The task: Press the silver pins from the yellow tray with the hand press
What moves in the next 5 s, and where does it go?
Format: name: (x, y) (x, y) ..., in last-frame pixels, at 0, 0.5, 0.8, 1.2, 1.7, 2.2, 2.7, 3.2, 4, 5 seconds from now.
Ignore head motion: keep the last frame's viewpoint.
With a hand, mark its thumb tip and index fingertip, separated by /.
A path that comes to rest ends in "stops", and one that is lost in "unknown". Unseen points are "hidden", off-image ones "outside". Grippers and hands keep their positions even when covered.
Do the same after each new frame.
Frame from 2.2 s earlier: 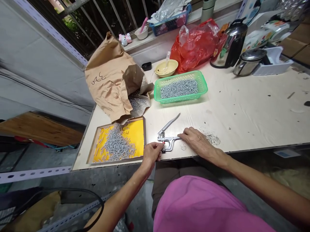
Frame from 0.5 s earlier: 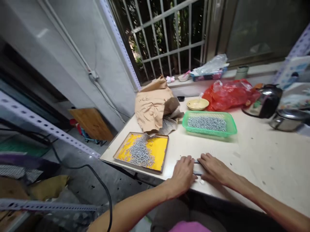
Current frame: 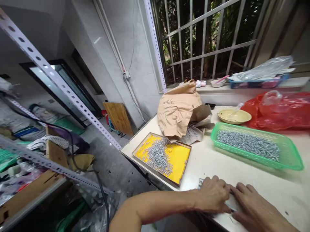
metal hand press pliers: (228, 198) (229, 195) (225, 189) (210, 176) (213, 178) (215, 187) (209, 180) stops
small silver pin: hidden hidden hidden hidden hidden hidden hidden (194, 167) (202, 181) (203, 183)
left hand: (236, 213)/(226, 191) (231, 201)/(225, 196) (229, 199)/(225, 187) (239, 214)/(239, 199) (235, 220)/(236, 199) (211, 189)/(213, 188) (171, 147)/(172, 148) (193, 166)/(192, 167) (203, 180)/(200, 183) (208, 185)/(199, 186)
right hand: (238, 208)/(229, 196) (229, 198)/(234, 204) (231, 195)/(230, 187) (233, 169)/(233, 172) (199, 183)/(199, 185) (201, 158)/(199, 159) (233, 156)/(230, 146) (229, 195)/(223, 192) (236, 197)/(227, 195) (237, 199)/(229, 197)

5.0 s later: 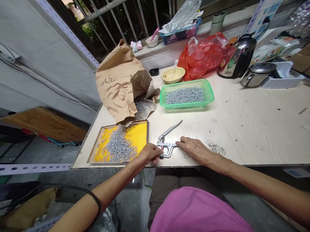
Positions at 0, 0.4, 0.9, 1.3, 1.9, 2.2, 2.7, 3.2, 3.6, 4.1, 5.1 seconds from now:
metal hand press pliers: (168, 144) (170, 147) (170, 147) (171, 147) (172, 148) (171, 148) (178, 147) (180, 148) (180, 149) (175, 147) (175, 151)
small silver pin: (163, 151) (166, 158) (167, 159) (166, 159) (166, 159) (166, 159) hidden hidden hidden hidden hidden
left hand: (167, 150)/(161, 155) (168, 158)/(165, 162) (170, 157)/(166, 163) (169, 157)/(166, 163) (168, 158)/(166, 164) (168, 157)/(166, 163) (179, 160)/(176, 147) (188, 156)/(178, 142) (184, 153)/(178, 151) (185, 156)/(183, 146) unknown
right hand: (186, 147)/(182, 149) (186, 149)/(185, 152) (183, 151)/(171, 129) (183, 151)/(175, 133) (185, 152)/(177, 132) (185, 152)/(181, 137) (186, 151)/(181, 143) (188, 149)/(181, 142) (185, 146)/(185, 151) (185, 142)/(179, 139) (167, 160)/(166, 159)

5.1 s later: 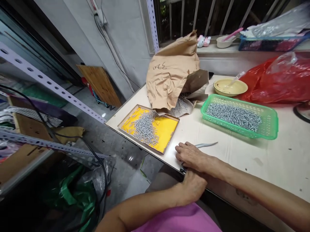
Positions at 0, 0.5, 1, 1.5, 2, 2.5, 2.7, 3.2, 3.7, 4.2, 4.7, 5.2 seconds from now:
metal hand press pliers: (196, 160) (196, 163) (192, 161) (196, 158) (196, 157) (196, 157) (196, 157) (196, 157) (197, 158) (195, 157) (201, 157) (204, 153)
small silver pin: hidden hidden hidden (173, 137) (186, 157) (186, 163) (187, 163) (187, 163) (187, 163) (186, 163) hidden hidden
right hand: (182, 162)/(181, 161) (203, 127)/(202, 128) (219, 136)/(217, 129) (210, 168)/(205, 165) (215, 169)/(209, 169) (217, 171)/(211, 171) (216, 171)/(210, 171) (216, 171)/(211, 172) (210, 169)/(212, 146) (209, 170)/(210, 148) (209, 168)/(213, 158) (208, 166)/(216, 152)

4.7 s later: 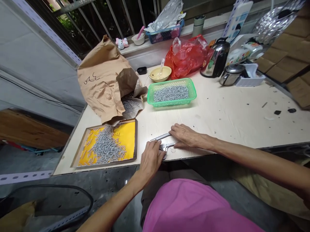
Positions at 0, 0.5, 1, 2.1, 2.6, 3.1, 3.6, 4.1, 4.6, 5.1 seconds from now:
metal hand press pliers: (165, 143) (166, 138) (166, 139) (156, 137) (157, 139) (157, 140) (155, 140) (161, 139) (165, 140) (163, 138)
left hand: (162, 152)/(163, 144) (164, 143)/(166, 130) (166, 140)/(165, 140) (181, 156)/(177, 143) (184, 161)/(177, 147) (184, 163)/(178, 149) (171, 160)/(172, 150) (171, 161)/(169, 150) (176, 167)/(175, 156) (182, 151)/(180, 149)
right hand: (174, 147)/(173, 138) (172, 147)/(172, 132) (171, 140)/(172, 140) (155, 142)/(154, 144) (151, 146)/(149, 151) (147, 146)/(147, 150) (157, 140)/(153, 137) (171, 126)/(169, 125) (176, 123)/(176, 125) (175, 126)/(177, 126)

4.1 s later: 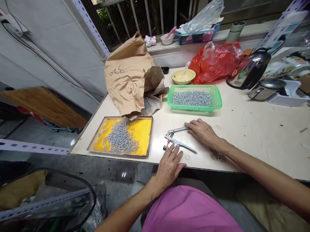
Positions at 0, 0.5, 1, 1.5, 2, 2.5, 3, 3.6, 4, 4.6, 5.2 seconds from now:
metal hand press pliers: (177, 140) (181, 143) (179, 140) (187, 146) (199, 159) (193, 155) (183, 147) (180, 148) (179, 146) stops
small silver pin: hidden hidden hidden (170, 144) (184, 137) (183, 108) hidden hidden hidden hidden hidden
small silver pin: hidden hidden hidden hidden hidden hidden hidden hidden hidden (155, 130) (174, 150)
left hand: (185, 165)/(185, 154) (190, 173)/(190, 161) (197, 158)/(195, 155) (170, 144)/(168, 146) (180, 141)/(185, 137) (184, 112)/(183, 112) (135, 126)/(136, 127) (146, 135)/(148, 133) (147, 132)/(147, 133) (156, 131)/(156, 132) (177, 148)/(172, 152)
right hand: (189, 130)/(187, 128) (195, 128)/(195, 130) (193, 130)/(195, 131) (202, 131)/(201, 131) (217, 140)/(213, 137) (212, 137)/(209, 135) (195, 133)/(195, 131) (190, 133)/(190, 133) (188, 149)/(188, 147) (192, 149)/(188, 149) (193, 150)/(189, 148)

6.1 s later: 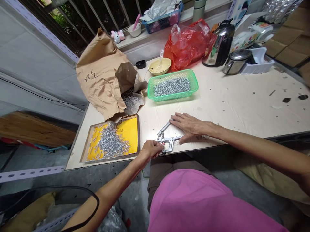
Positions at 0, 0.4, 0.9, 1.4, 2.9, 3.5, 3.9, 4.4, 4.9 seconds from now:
metal hand press pliers: (168, 139) (167, 138) (171, 133) (172, 131) (163, 141) (161, 139) (164, 136) stops
small silver pin: hidden hidden hidden hidden hidden hidden (154, 139) (158, 143) (158, 145)
left hand: (166, 146)/(161, 152) (164, 146)/(160, 152) (172, 141)/(171, 128) (172, 134)/(170, 131) (155, 142)/(156, 138) (118, 138)/(121, 139) (154, 138)/(153, 141) (159, 140)/(157, 146) (161, 144)/(155, 150)
right hand: (179, 142)/(169, 121) (177, 139)/(171, 125) (178, 140)/(172, 125) (176, 130)/(178, 131) (145, 111)/(143, 111) (173, 132)/(171, 130) (177, 138)/(177, 139) (178, 138)/(179, 140) (177, 140)/(174, 130)

